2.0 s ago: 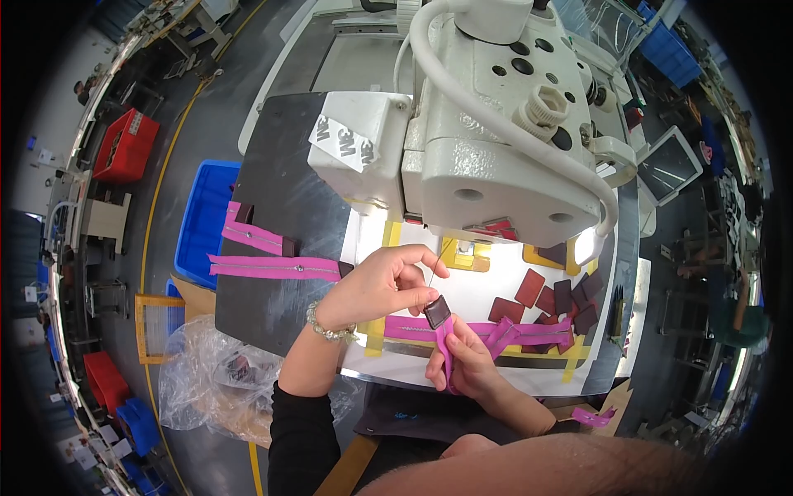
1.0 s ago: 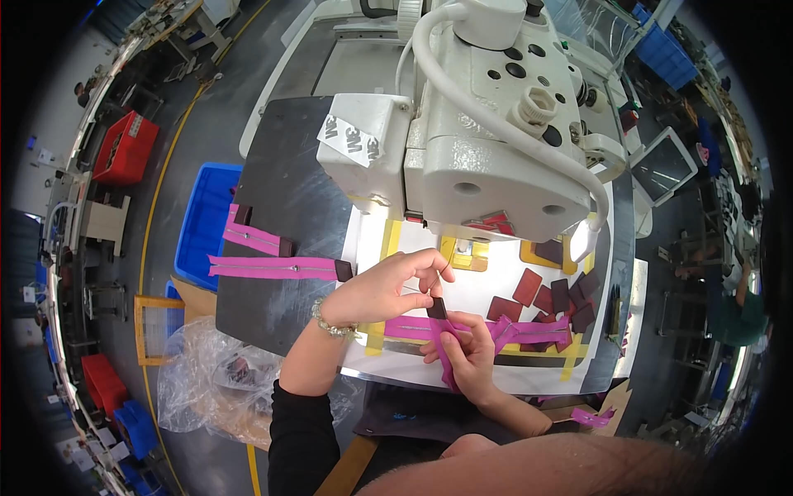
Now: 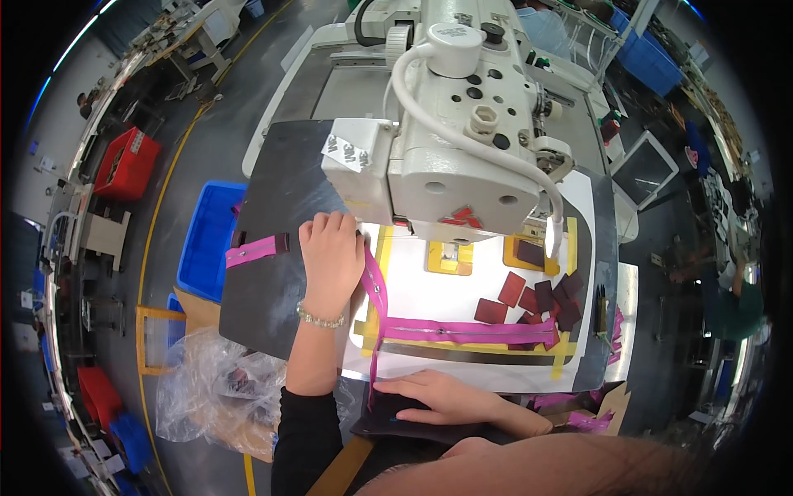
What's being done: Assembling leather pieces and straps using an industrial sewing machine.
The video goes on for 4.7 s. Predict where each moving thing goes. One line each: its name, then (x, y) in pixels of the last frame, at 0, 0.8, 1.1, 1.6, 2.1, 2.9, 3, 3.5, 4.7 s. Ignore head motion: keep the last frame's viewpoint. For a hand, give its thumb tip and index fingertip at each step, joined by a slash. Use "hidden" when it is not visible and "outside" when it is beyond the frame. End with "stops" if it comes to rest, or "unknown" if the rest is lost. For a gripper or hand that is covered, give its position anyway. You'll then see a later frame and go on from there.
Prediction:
pink zipper with dark leather end tab: (379, 316) (342, 325) (308, 304) stops
dark red leather piece: (491, 311) (490, 308) (490, 309) (494, 297) (477, 301) (479, 296) (480, 294) (469, 288) (468, 288)
left hand: (358, 239)/(356, 223) (371, 315)/(362, 293) (423, 322)/(418, 295) (469, 306)/(483, 282) (467, 297)/(486, 285) (474, 313)/(474, 304) (474, 309)/(471, 301) (464, 293)/(457, 290) (468, 289)/(454, 295)
right hand: (401, 420)/(377, 388) (492, 323)/(498, 303) (492, 321)/(495, 300) (498, 304)/(502, 297) (492, 280)/(480, 287) (484, 293)/(482, 295) (486, 293)/(483, 291) (469, 301)/(471, 289) (475, 294)/(474, 294)

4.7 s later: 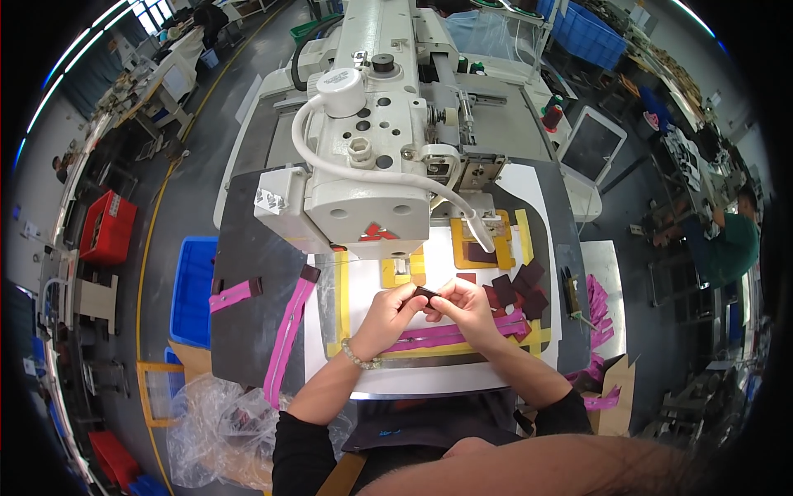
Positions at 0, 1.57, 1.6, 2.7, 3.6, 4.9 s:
dark red leather piece: (425, 295) (424, 296) (423, 296) (410, 290) (402, 264) (403, 263)
left hand: (426, 296)/(416, 305) (425, 308)/(422, 312) (425, 307)/(422, 311) (409, 291)/(405, 298) (399, 289)/(395, 270) (393, 292)/(396, 269)
right hand: (434, 300)/(433, 300) (430, 306)/(432, 311) (430, 305)/(432, 311) (412, 292)/(421, 296) (404, 262)/(412, 270) (430, 285)/(416, 271)

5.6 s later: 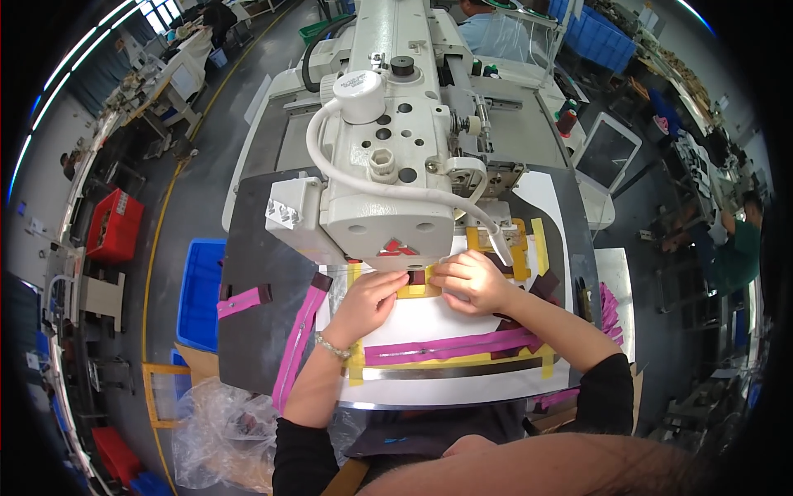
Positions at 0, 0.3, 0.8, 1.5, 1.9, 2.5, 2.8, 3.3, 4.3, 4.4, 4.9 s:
pink zipper strip: (452, 347) (449, 349) (479, 300) (486, 264) (484, 268) (483, 270) (486, 270) (488, 271) (511, 280) (493, 259) (488, 262)
left hand: (393, 294)/(407, 277) (382, 292)/(405, 277) (383, 294)/(404, 277) (383, 294)/(404, 278) (381, 295)/(406, 277) (416, 316)/(427, 289) (424, 325)/(432, 293) (423, 328)/(429, 296) (421, 330)/(420, 305) stops
right hand: (449, 294)/(437, 282) (434, 351)/(440, 330) (468, 303)/(474, 302) (468, 270)/(472, 256) (440, 244)/(443, 224) (465, 286)/(448, 274) (467, 291)/(449, 276) (469, 291)/(454, 280) (457, 289)/(452, 281) (438, 287)/(444, 286) (415, 277)/(413, 259)

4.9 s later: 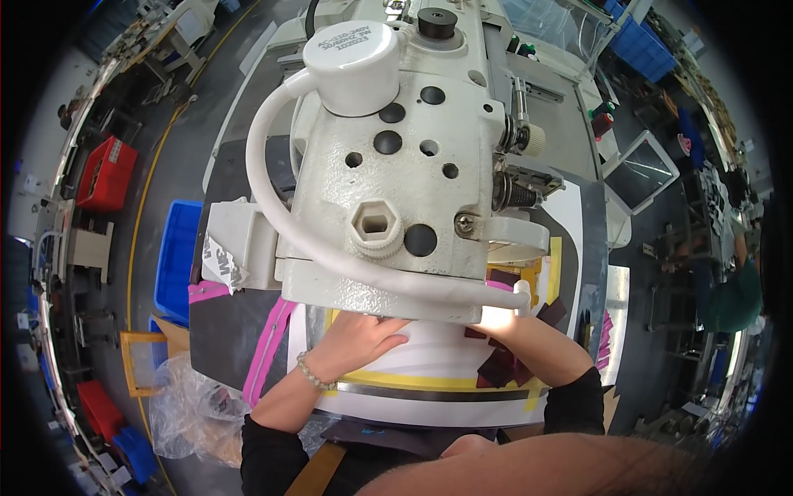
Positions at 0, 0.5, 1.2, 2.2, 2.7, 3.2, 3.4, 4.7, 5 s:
left hand: (403, 342)/(410, 315) (405, 341)/(421, 312) (410, 342)/(424, 310) (409, 334)/(414, 309) (410, 336)/(414, 310) (406, 342)/(393, 338) (411, 339)/(410, 320) (408, 347)/(409, 323) (415, 340)/(424, 312)
right hand: (412, 284)/(413, 262) (427, 305)/(415, 267) (471, 308)/(463, 297) (467, 313)/(452, 295) (465, 313)/(454, 295) (472, 311)/(462, 296) stops

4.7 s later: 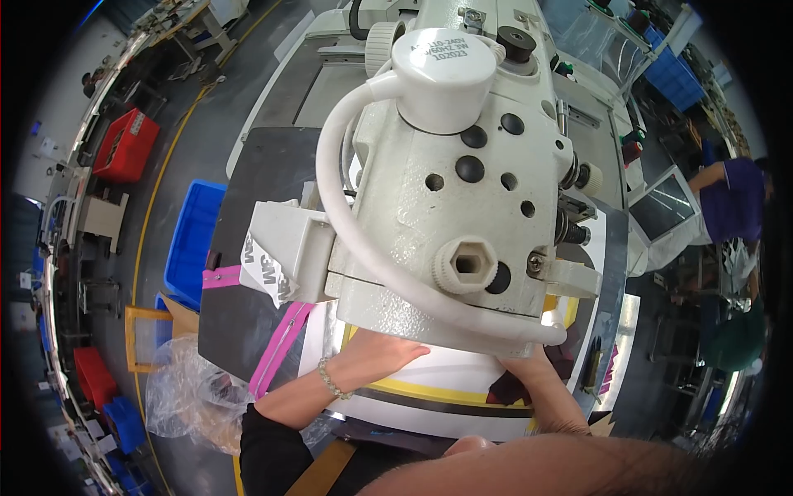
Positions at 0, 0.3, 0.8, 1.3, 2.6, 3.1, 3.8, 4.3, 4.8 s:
left hand: (420, 356)/(423, 332) (429, 351)/(441, 324) (427, 347)/(443, 318) (431, 340)/(448, 316) (421, 315)/(432, 301) (415, 313)/(419, 290) (413, 313)/(427, 290) (407, 306)/(425, 286) (407, 305)/(426, 287)
right hand: (483, 327)/(474, 309) (488, 328)/(477, 313) (469, 330)/(456, 311) (464, 323)/(459, 310) (450, 325)/(445, 299) stops

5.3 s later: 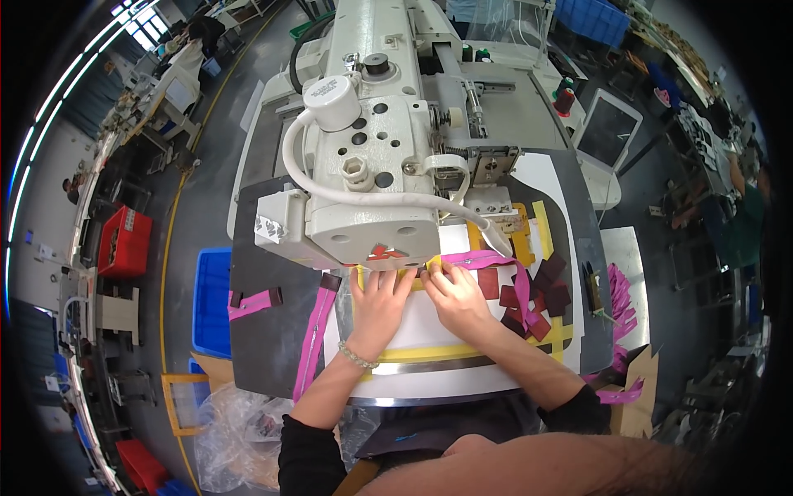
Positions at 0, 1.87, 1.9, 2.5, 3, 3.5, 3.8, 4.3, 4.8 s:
pink zipper strip: (498, 259) (504, 262) (503, 262) (505, 266) (509, 268) (506, 279) (511, 279) (523, 295) (493, 357)
dark red leather piece: (419, 270) (419, 270) (419, 270) (419, 270) (421, 269) (420, 273) (428, 277) (453, 281) (428, 341)
left hand: (405, 291)/(411, 269) (405, 292)/(389, 249) (405, 294)/(387, 247) (408, 296)/(393, 254) (413, 297)/(396, 257) (419, 297)/(407, 262) (417, 295)/(407, 262) (421, 293)/(420, 273) (409, 296)/(424, 279)
right hand: (437, 293)/(428, 273) (443, 294)/(439, 283) (442, 297)/(440, 286) (435, 244)/(451, 207) (447, 269)/(459, 255) (437, 278)/(428, 258) (449, 282)/(436, 275) (475, 295)/(461, 285) (449, 372)/(430, 348)

